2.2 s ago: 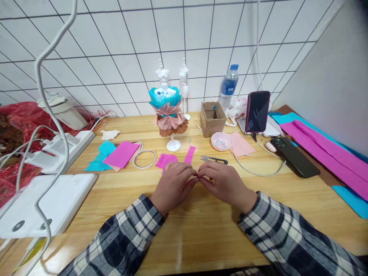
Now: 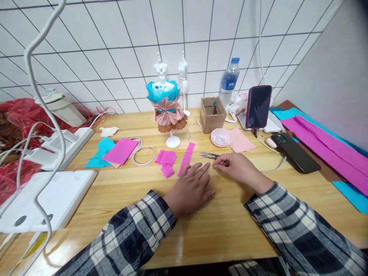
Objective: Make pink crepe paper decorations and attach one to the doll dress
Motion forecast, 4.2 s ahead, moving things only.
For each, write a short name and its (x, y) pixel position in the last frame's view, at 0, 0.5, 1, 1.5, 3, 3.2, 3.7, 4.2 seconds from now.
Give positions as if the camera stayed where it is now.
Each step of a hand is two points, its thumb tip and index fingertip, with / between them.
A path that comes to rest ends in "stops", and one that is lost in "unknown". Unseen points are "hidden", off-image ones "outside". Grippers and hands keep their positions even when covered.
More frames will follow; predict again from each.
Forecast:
left hand: (215, 193)/(208, 183) (218, 195)/(209, 185) (200, 177)/(201, 174) (181, 176)/(182, 175) (190, 177)/(190, 179) stops
right hand: (215, 167)/(215, 169) (224, 162)/(223, 163) (218, 167)/(215, 166) (184, 181)/(187, 181) (196, 176)/(196, 177) stops

